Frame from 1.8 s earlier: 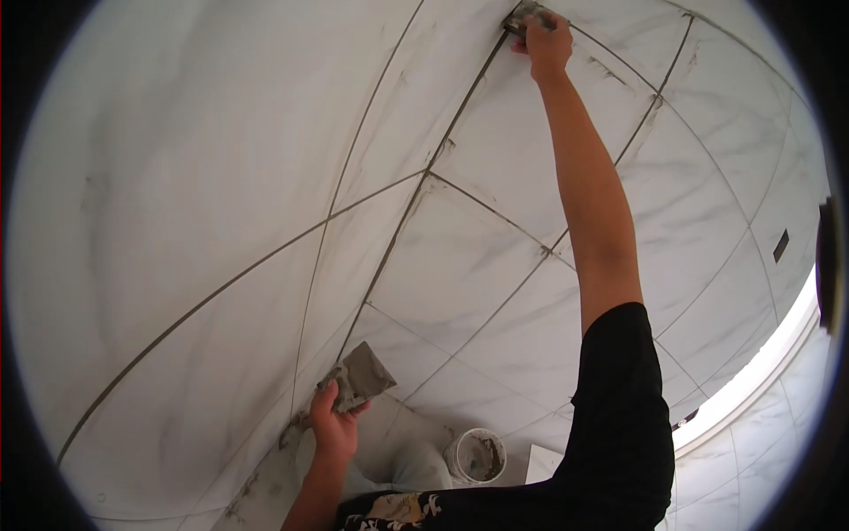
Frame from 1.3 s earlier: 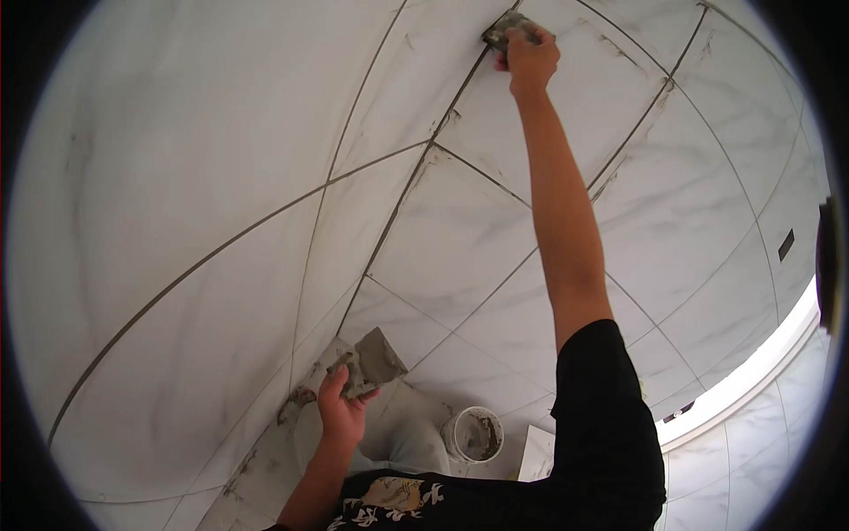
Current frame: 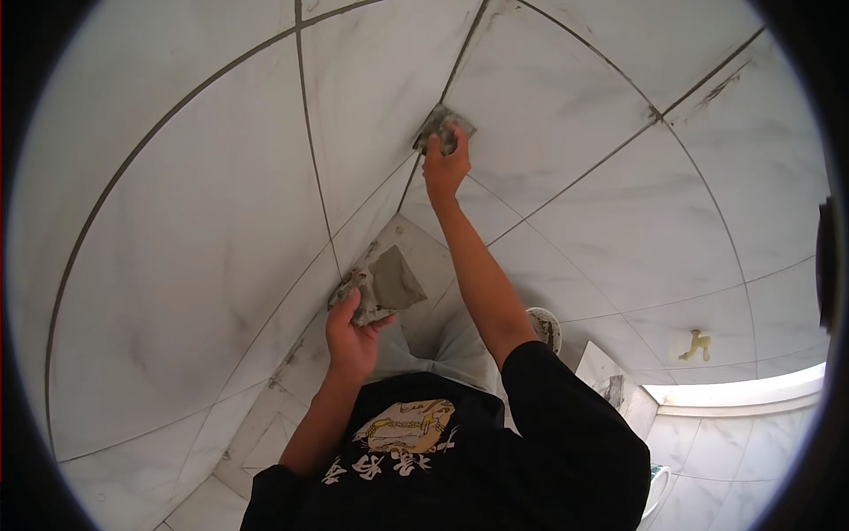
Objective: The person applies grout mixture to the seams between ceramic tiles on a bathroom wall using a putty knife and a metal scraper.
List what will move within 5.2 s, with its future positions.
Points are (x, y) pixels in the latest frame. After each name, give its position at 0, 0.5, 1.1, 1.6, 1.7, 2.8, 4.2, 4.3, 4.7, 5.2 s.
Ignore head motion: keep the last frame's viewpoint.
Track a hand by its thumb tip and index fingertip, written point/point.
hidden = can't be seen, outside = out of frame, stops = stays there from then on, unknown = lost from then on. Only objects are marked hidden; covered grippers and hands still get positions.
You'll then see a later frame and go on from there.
grout-loaded metal scraper: (379, 287) (389, 286) (428, 285) (461, 283) (477, 277) (578, 322) (499, 306) (489, 306) (415, 293) (420, 299)
dark grout-smeared putty knife: (444, 131) (501, 159) (517, 270) (593, 310) (587, 316) (601, 343) (598, 330) (577, 331) (629, 146) (576, 39)
left hand: (351, 291)/(366, 279) (358, 292)/(371, 281) (397, 288)/(412, 273) (438, 283)/(450, 275) (453, 277)/(463, 267) (552, 341)/(575, 330) (475, 286)/(490, 278) (472, 288)/(486, 276) (385, 285)/(404, 267) (395, 292)/(410, 278)
right hand: (434, 139)/(446, 131) (495, 173)/(503, 154) (526, 280)/(526, 269) (600, 316)/(591, 300) (597, 323)/(579, 308) (623, 323)/(595, 326) (595, 375)/(593, 331) (582, 372)/(569, 335) (655, 187)/(618, 136) (622, 46)/(572, 47)

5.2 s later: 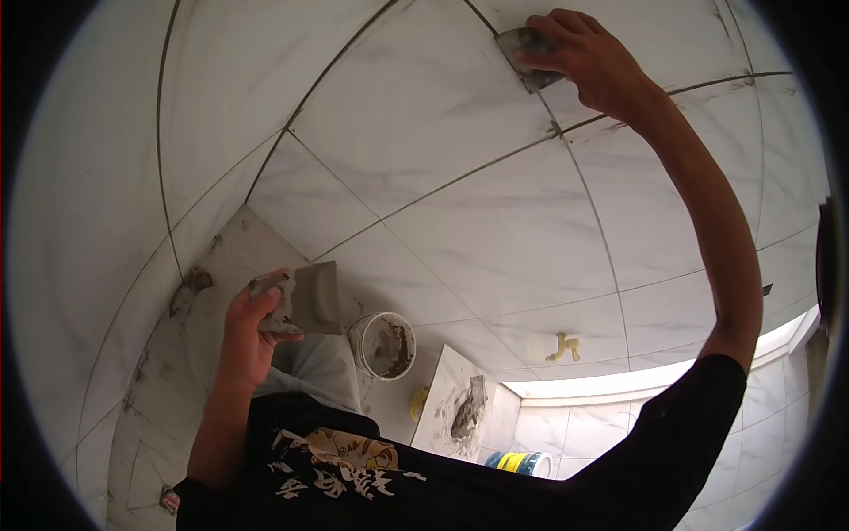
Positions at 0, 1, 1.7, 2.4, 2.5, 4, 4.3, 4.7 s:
grout-loaded metal scraper: (299, 300) (308, 305) (319, 302) (322, 308) (323, 309) (311, 319) (324, 313) (278, 318)
dark grout-smeared putty knife: (533, 57) (555, 98) (584, 67) hidden hidden (618, 179) (570, 151) (588, 237)
left hand: (272, 291)/(285, 274) (281, 292)/(297, 276) (291, 292)/(306, 276) unknown
right hand: (573, 76)/(526, 62) (584, 115)/(553, 91) (610, 87)/(589, 58) unknown

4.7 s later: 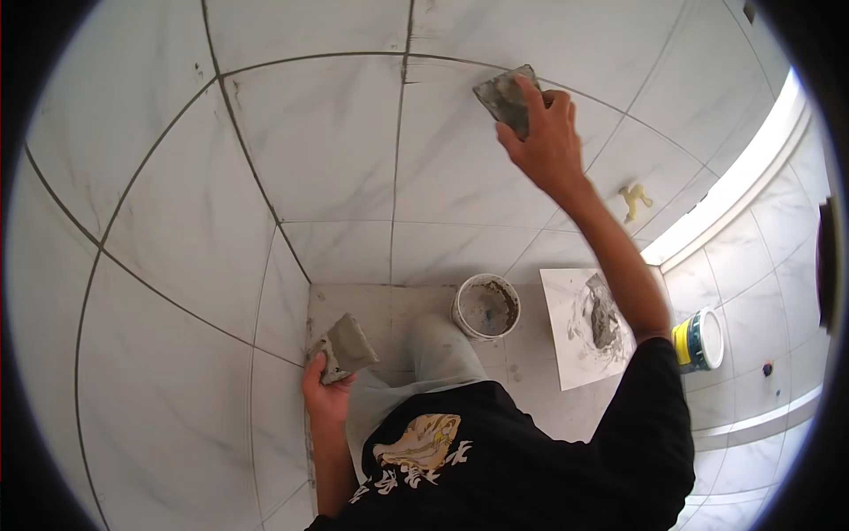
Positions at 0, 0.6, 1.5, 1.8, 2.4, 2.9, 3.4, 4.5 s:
grout-loaded metal scraper: (344, 349) (338, 358) (321, 366) (322, 362) (345, 353) (336, 357) (342, 357) (338, 339)
dark grout-smeared putty knife: (511, 100) (527, 87) (529, 81) (357, 74) outside outside (403, 61) outside
left hand: (317, 355)/(327, 337) (311, 363)/(322, 348) (295, 374)/(305, 355) (298, 372)/(307, 351) (318, 363)/(322, 336) (311, 364)/(317, 339) (314, 365)/(320, 339) (311, 347)/(320, 322)
right hand: (504, 125)/(517, 80) (502, 86)/(552, 94) (501, 71)/(549, 87) (329, 84)/(388, 72) outside (416, 3)/outside (411, 86)/(404, 39) outside

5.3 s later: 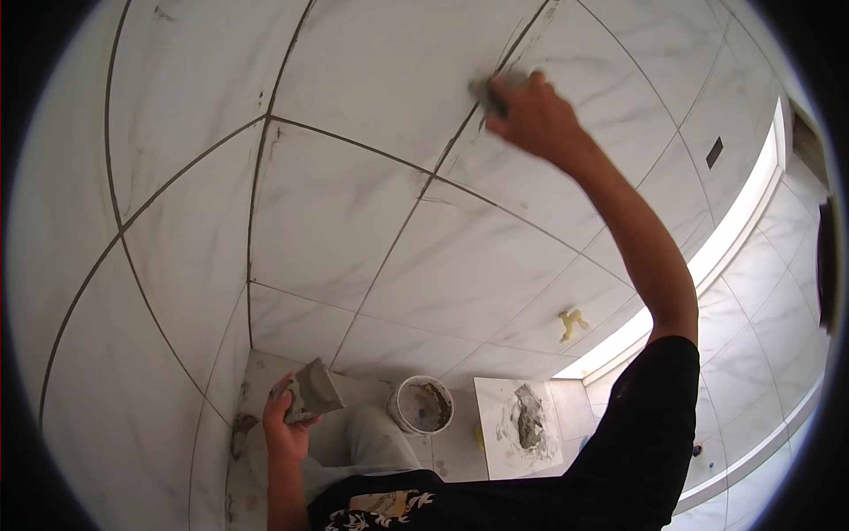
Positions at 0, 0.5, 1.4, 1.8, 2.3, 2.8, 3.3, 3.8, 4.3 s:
grout-loaded metal scraper: (309, 392) (305, 388) (307, 389) (313, 391) (316, 409) (315, 417) (315, 410) (317, 413) (332, 408)
dark grout-smeared putty knife: (497, 92) (563, 52) (538, 16) (503, 75) (455, 160) (448, 173) (452, 161) (453, 231) (451, 304)
left hand: (286, 396)/(291, 375) (283, 391)/(289, 372) (285, 390)/(290, 371) (290, 394)/(295, 374) (290, 409)/(297, 388) (288, 420)/(293, 398) (286, 412)/(293, 390) (290, 416)/(297, 393) (308, 411)/(316, 398)
right hand: (495, 116)/(496, 79) (576, 79)/(559, 40) (537, 36)/(539, 8) outside (435, 186)/(457, 147) (458, 210)/(450, 172) (432, 180)/(457, 151) (505, 72)/(531, 63) (478, 299)/(435, 289)

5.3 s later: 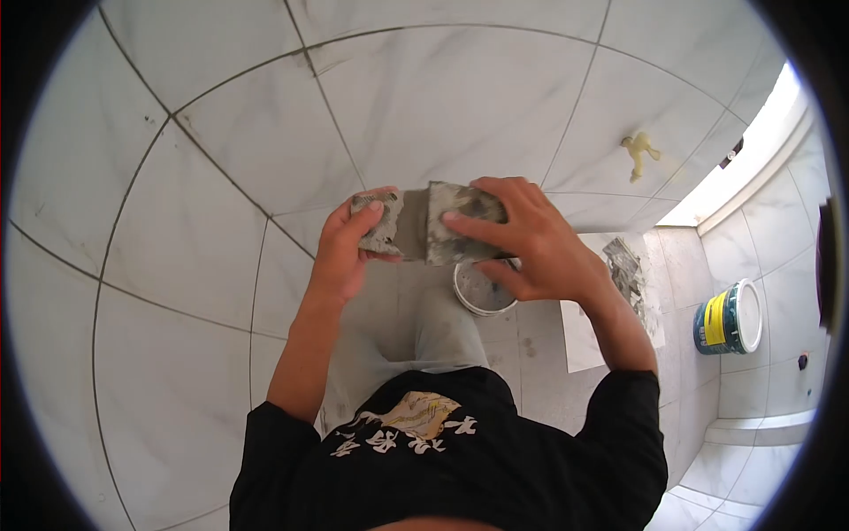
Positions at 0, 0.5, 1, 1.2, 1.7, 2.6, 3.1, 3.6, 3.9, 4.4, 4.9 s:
grout-loaded metal scraper: (395, 223) (373, 251) (334, 283) (325, 292) (316, 301) (306, 315) (297, 319) (288, 329) (289, 325) (285, 332) (268, 341)
dark grout-smeared putty knife: (466, 223) (594, 74) (617, 65) (546, 46) (507, 84) (473, 61) (531, 36) (430, 45) (580, 53) (279, 94) (519, 71)
left hand: (375, 203)/(390, 193) (340, 244)/(357, 235) (304, 282)/(319, 274) (296, 290)/(311, 282) (286, 301)/(300, 291) (277, 317)/(291, 306) (270, 320)/(283, 310) (261, 333)/(274, 319) (261, 327)/(274, 315) (255, 336)/(266, 313) (242, 348)/(253, 327)
right hand: (492, 261)/(459, 215) (572, 87)/(613, 66) (602, 60)/(634, 66) (519, 50)/(566, 46) (489, 104)/(521, 70) (456, 88)/(486, 50) (509, 19)/(546, 44) (396, 78)/(432, 34) (555, 47)/(594, 64) (261, 121)/(307, 77) (477, 65)/(524, 56)

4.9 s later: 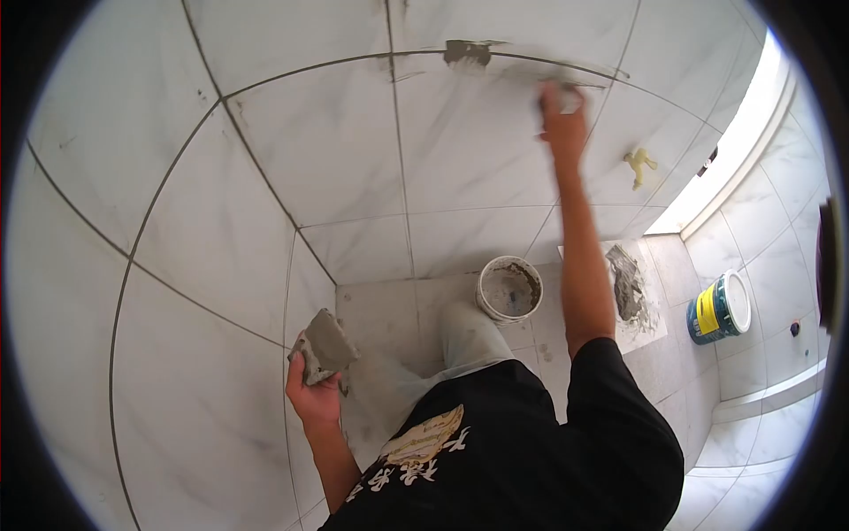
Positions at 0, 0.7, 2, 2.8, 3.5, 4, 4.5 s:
grout-loaded metal scraper: (324, 348) (331, 320) (366, 303) (348, 306) (370, 292) (375, 278) (381, 171)
dark grout-smeared putty knife: (562, 98) (328, 180) (619, 108) (445, 64) hidden hidden (474, 134)
left hand: (295, 356)/(304, 334) (305, 333)/(317, 317) (337, 307)/(349, 295) (319, 323)/(328, 309) (340, 302)/(354, 293) (339, 284)/(352, 270) (337, 163)/(362, 153)
right hand: (535, 92)/(563, 86) (352, 200)/(331, 169) (615, 85)/(615, 100) (431, 87)/(450, 65) unknown

